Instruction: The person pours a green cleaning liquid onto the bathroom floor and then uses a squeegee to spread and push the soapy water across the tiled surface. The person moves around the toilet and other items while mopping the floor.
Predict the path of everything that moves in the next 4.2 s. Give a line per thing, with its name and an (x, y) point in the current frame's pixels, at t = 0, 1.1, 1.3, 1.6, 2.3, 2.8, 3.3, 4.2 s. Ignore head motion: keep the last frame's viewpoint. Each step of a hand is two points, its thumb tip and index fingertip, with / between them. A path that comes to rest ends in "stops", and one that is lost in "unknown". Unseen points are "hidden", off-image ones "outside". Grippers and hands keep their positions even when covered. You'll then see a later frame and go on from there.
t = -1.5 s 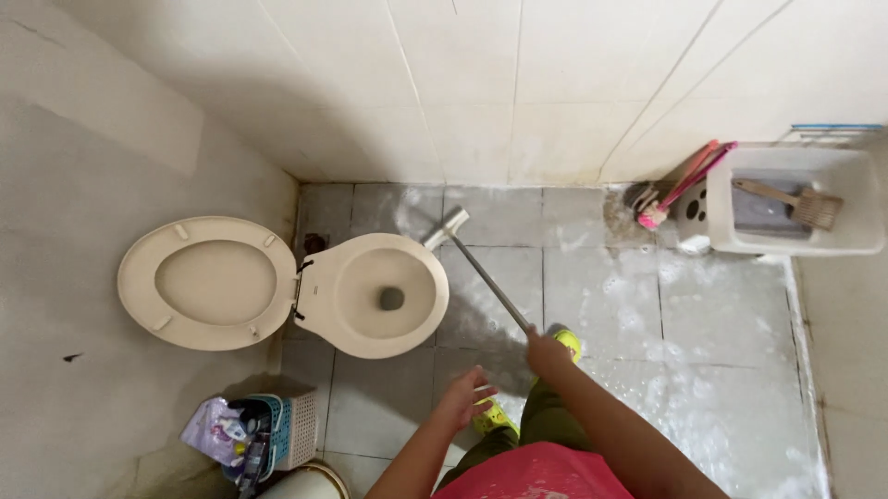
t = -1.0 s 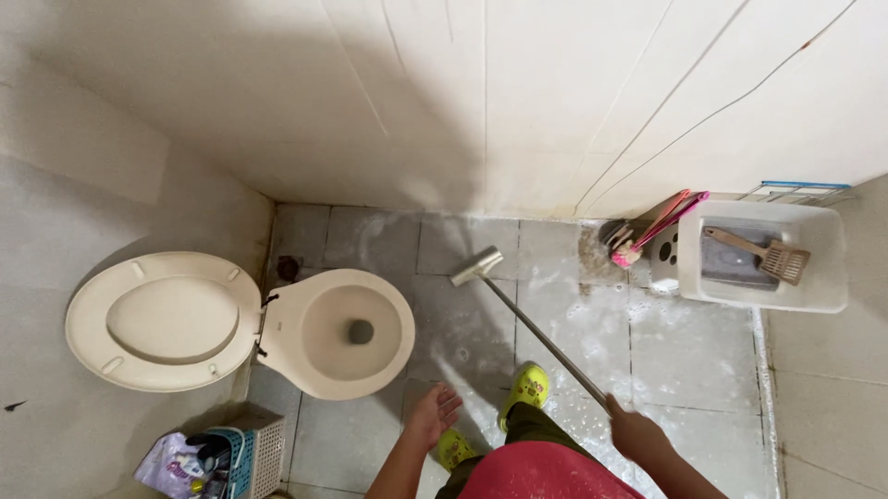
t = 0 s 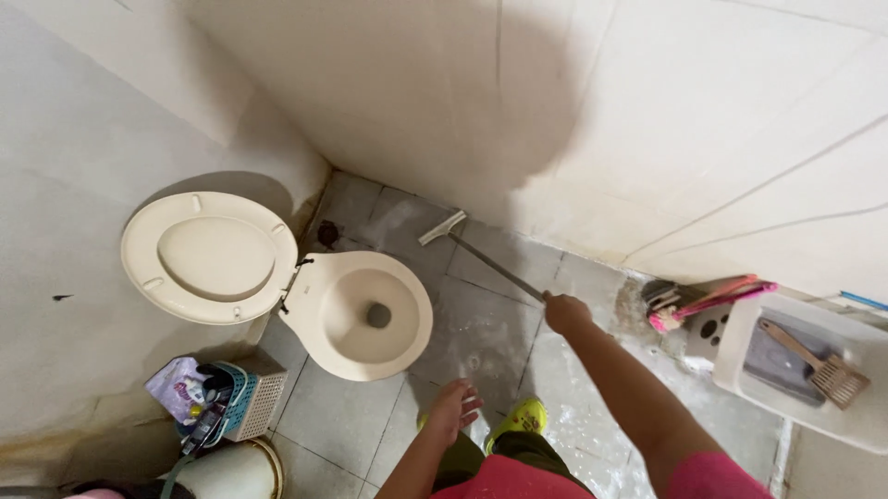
long-handled floor squeegee with white head: (494, 265) (347, 199) (395, 218) (451, 255) (610, 361) (577, 433) (607, 403) outside
left hand: (465, 382)/(470, 380) (380, 311)/(390, 313) (388, 300)/(399, 302) (404, 314)/(413, 317) (495, 359)/(500, 364) outside/(550, 495) (531, 437)/(538, 416) outside
right hand: (560, 310)/(549, 293) (389, 239)/(390, 219) (456, 261)/(448, 241) (512, 318)/(507, 291) (630, 478)/(643, 458) (549, 488)/(546, 468) (536, 472)/(545, 442) outside

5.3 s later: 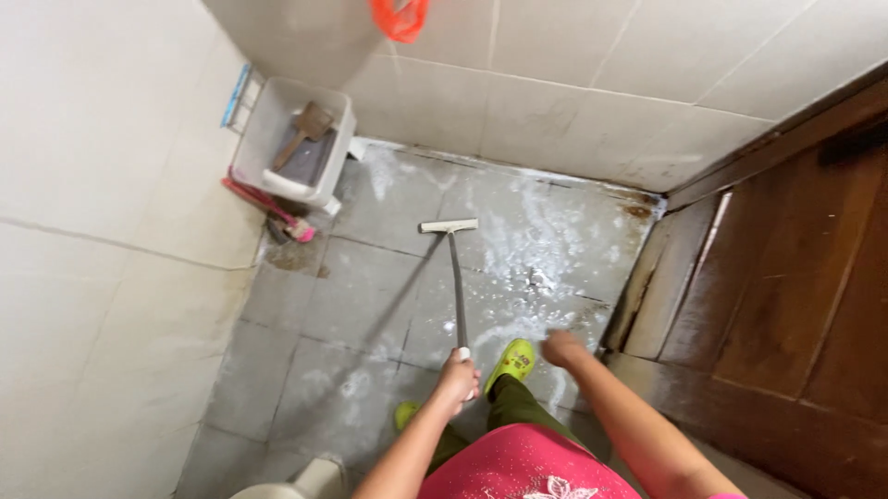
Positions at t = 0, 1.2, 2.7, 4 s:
long-handled floor squeegee with white head: (459, 290) (588, 309) (656, 297) (592, 245)
left hand: (469, 359)/(469, 355) (543, 371)/(543, 353) (621, 364)/(609, 364) (488, 341)/(493, 341)
right hand: (547, 345)/(549, 339) (717, 377)/(724, 366) (647, 374)/(653, 364) (611, 319)/(612, 303)

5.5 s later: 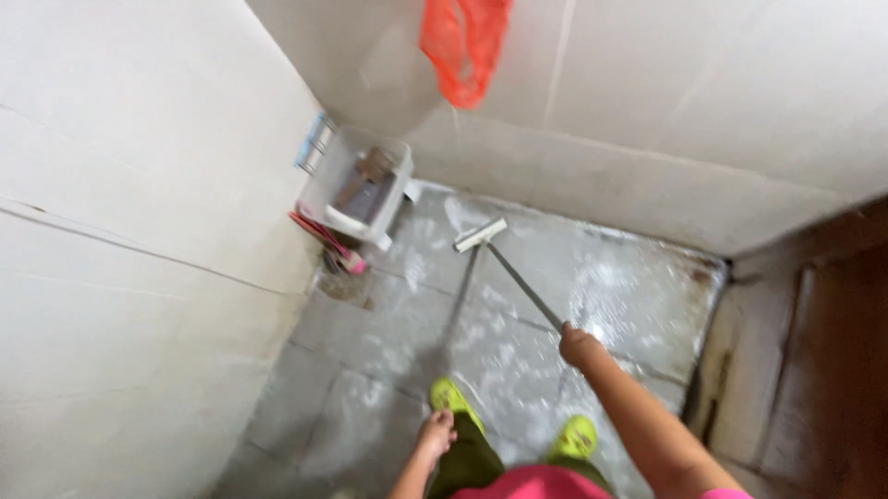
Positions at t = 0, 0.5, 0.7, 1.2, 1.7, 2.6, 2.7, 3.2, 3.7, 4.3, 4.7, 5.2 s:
long-handled floor squeegee with white head: (524, 284) (497, 325) (463, 285) (491, 292) (458, 274) (427, 294) (400, 297) (510, 269) (440, 256) (360, 323) (394, 277) (456, 285)
left hand: (450, 412)/(454, 412) (374, 371)/(379, 376) (381, 381)/(388, 381) (395, 380)/(394, 381) (421, 361)/(423, 360) (413, 387)/(420, 385) (415, 389)/(420, 386) (411, 381)/(420, 380) (447, 335)/(452, 339) (315, 404)/(323, 397) (347, 342)/(358, 331) (396, 341)/(406, 333)
right hand: (571, 342)/(567, 332) (549, 403)/(551, 379) (509, 351)/(511, 326) (569, 344)/(555, 321) (533, 301)/(518, 282) (506, 305)/(486, 289) (472, 305)/(457, 290) (593, 296)/(585, 278) (459, 313)/(462, 292) (385, 366)/(393, 353) (467, 372)/(472, 366) (477, 365)/(484, 361)

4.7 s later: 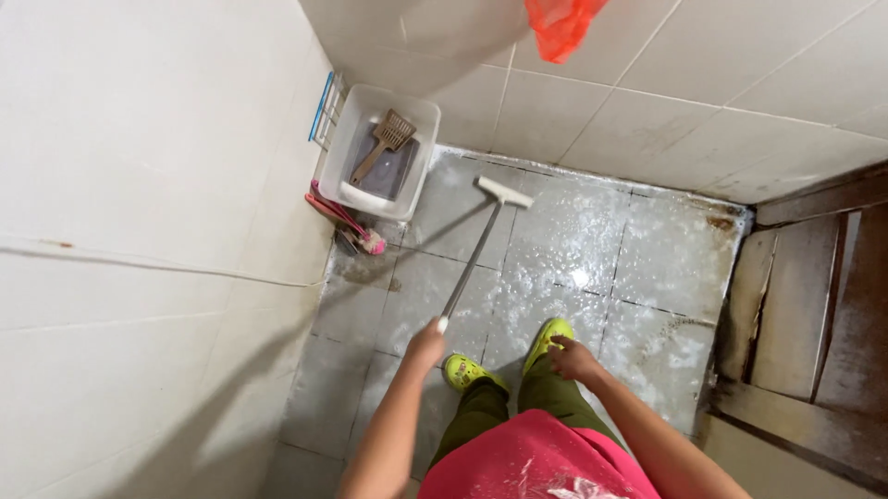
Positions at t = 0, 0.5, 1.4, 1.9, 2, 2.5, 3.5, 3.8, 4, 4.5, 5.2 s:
long-handled floor squeegee with white head: (473, 258) (536, 259) (643, 267) (682, 279) (695, 280) (599, 312) (654, 427) (572, 396) (652, 492) (591, 462) outside
left hand: (438, 336)/(438, 320) (485, 326)/(487, 315) (577, 324)/(576, 314) (607, 305)/(602, 304) (621, 304)/(615, 302) (515, 293)/(515, 295) (560, 375)/(565, 369) (490, 342)/(495, 334) (566, 420)/(563, 412) (507, 390)/(511, 377) outside
right hand: (546, 345)/(545, 337) (567, 339)/(566, 332) (615, 325)/(617, 297) (621, 346)/(622, 307) (632, 341)/(634, 305) (527, 299)/(524, 291) (592, 378)/(583, 374) (523, 367)/(519, 360) (608, 444)/(595, 440) (545, 430)/(545, 423) outside

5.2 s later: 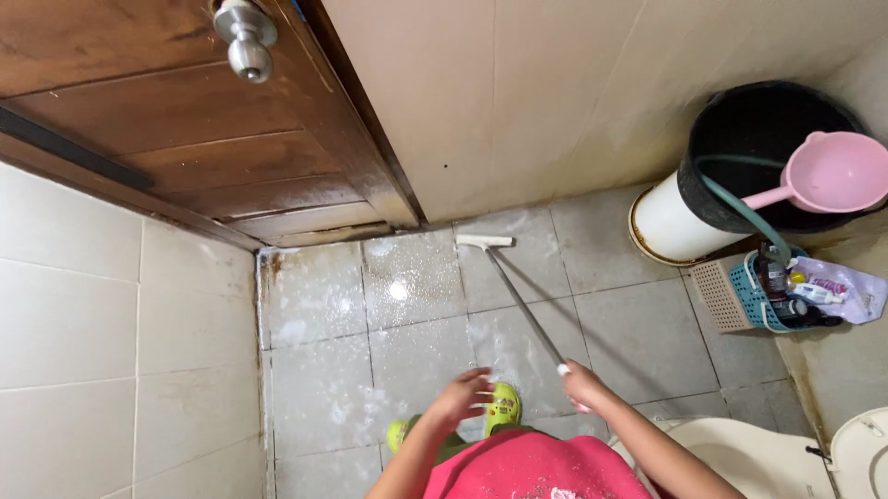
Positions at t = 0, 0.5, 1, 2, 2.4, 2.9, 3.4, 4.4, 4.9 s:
long-handled floor squeegee with white head: (522, 304) (498, 272) (498, 270) (510, 296) (513, 286) (506, 272) (509, 285) (435, 258) (534, 309)
left hand: (485, 379)/(492, 373) (425, 349)/(433, 345) (423, 298)/(430, 300) (410, 290)/(419, 294) (412, 305)/(419, 307) (468, 342)/(477, 341) (471, 346)/(479, 344) (403, 340)/(407, 330) (469, 360)/(476, 341)
right hand: (566, 375)/(559, 364) (530, 330)/(529, 333) (515, 333)/(519, 326) (519, 375)/(530, 370) (536, 354)/(538, 353) (548, 331)/(545, 318) (555, 348)/(554, 342) (421, 314)/(402, 303) (480, 354)/(484, 337)

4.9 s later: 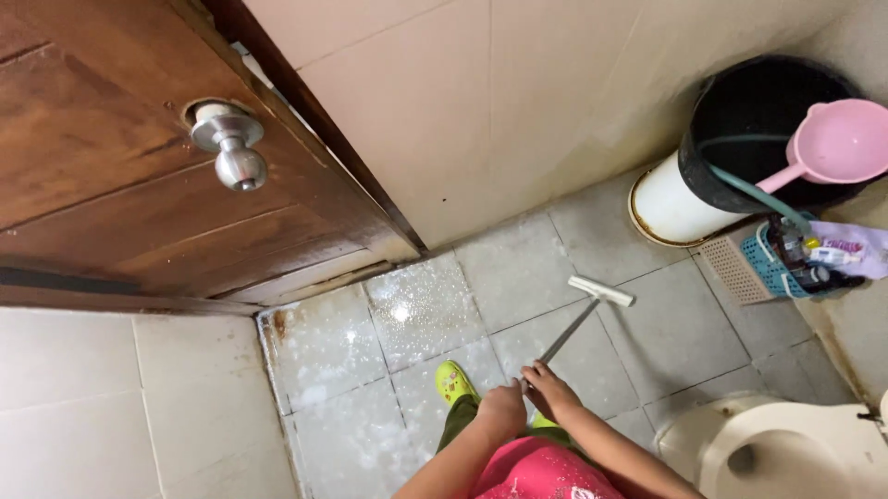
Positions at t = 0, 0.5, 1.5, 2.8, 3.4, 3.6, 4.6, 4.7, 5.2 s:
long-handled floor squeegee with white head: (566, 334) (555, 317) (587, 347) (585, 368) (618, 413) (600, 349) (572, 418) (567, 434) (508, 398)
left hand: (512, 404)/(514, 380) (521, 411)/(521, 382) (530, 424)/(534, 399) (567, 476)/(555, 451) (530, 476)/(528, 464) (583, 480)/(576, 466) (517, 495)/(520, 488) (513, 492)/(516, 483) (498, 493)/(495, 484)
right hand: (520, 392)/(519, 371) (518, 363)/(519, 363) (535, 392)/(534, 380) (551, 416)/(565, 415) outside (635, 434)/(634, 411) outside/(642, 474) outside/(646, 495) (590, 476)/(574, 446)

